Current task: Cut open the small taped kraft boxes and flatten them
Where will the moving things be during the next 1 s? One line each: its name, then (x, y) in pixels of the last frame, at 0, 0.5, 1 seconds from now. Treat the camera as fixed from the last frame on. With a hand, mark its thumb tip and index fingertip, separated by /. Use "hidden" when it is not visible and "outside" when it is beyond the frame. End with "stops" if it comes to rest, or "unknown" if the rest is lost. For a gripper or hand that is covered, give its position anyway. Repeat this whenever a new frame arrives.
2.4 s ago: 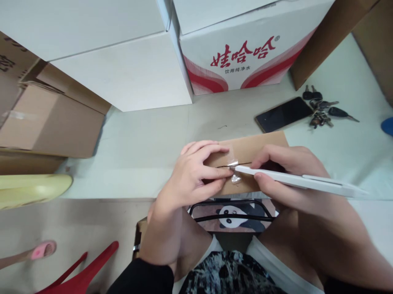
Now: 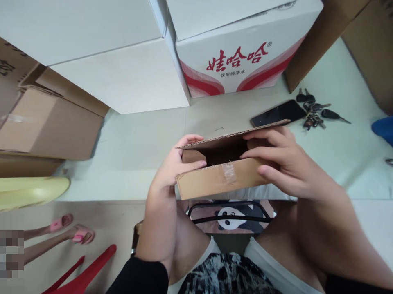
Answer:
small taped kraft box: (230, 163) (232, 150) (240, 147)
left hand: (208, 163)/(202, 141) (181, 143)/(180, 138) (203, 180)/(209, 154)
right hand: (254, 165)/(243, 161) (274, 149)/(256, 151) (321, 153)/(276, 154)

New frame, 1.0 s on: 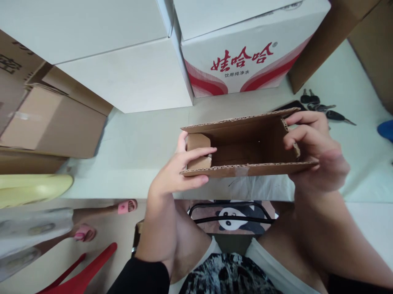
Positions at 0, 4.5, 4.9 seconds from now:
small taped kraft box: (246, 147) (234, 129) (231, 121)
left hand: (208, 179)/(213, 154) (177, 170)/(174, 129) (180, 137)/(172, 132)
right hand: (331, 154)/(282, 154) (276, 136)/(277, 125) (270, 141)/(269, 132)

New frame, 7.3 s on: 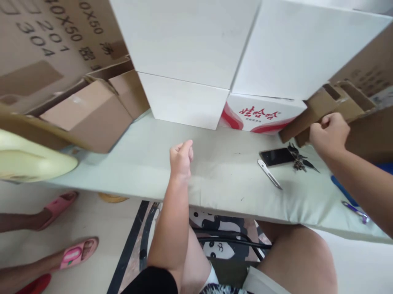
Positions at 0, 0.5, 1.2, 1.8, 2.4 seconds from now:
small taped kraft box: (89, 114) (89, 114) (117, 126) (226, 175) (242, 162)
left hand: (193, 141)/(181, 157) (126, 150)/(123, 169) (88, 160)/(97, 184) (190, 140)/(188, 136) (216, 149)/(205, 160)
right hand: (313, 128)/(321, 124) (136, 120)/(130, 116) (121, 128)/(126, 133) (238, 166)/(241, 175) (280, 159)/(265, 153)

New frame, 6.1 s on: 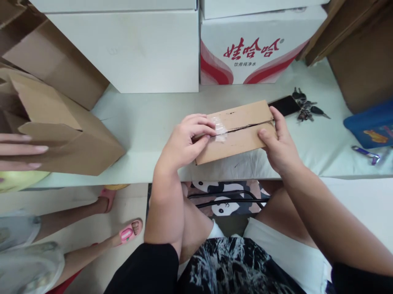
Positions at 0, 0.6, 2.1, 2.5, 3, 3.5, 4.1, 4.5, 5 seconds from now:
white utility knife: hidden hidden (281, 116) (257, 121) (261, 119) (267, 121) (288, 132) (279, 142) hidden
small taped kraft box: (233, 133) (238, 129) (235, 130) (231, 129) (233, 130) (232, 129) (235, 127) (236, 124) (238, 123)
left hand: (207, 136)/(218, 139) (212, 141)/(225, 135) (217, 144)/(227, 140) (217, 143)/(227, 141) (218, 143)/(227, 140) (219, 143)/(228, 140) (201, 124)/(206, 106) (196, 118)/(175, 108) (182, 99)/(180, 109)

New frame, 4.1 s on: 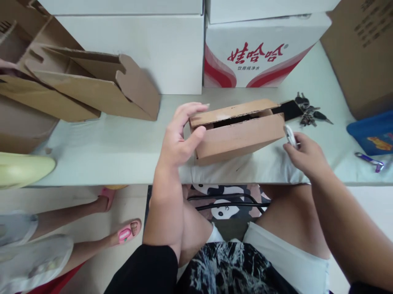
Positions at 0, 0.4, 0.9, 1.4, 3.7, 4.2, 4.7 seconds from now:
white utility knife: (291, 137) (280, 143) stops
small taped kraft box: (238, 131) (238, 128) (241, 127) (242, 129) (247, 128) (243, 132) (254, 133)
left hand: (204, 127)/(209, 110) (198, 121)/(178, 110) (185, 102)/(183, 111) (172, 106)/(156, 95) (201, 127)/(201, 125) (221, 149)/(212, 135) (225, 164)/(221, 152)

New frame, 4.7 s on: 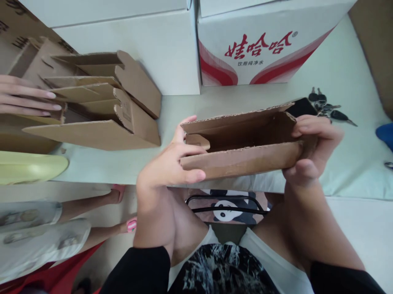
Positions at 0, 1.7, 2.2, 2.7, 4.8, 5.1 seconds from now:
small taped kraft box: (243, 145) hidden hidden (220, 91) (373, 1) (373, 1)

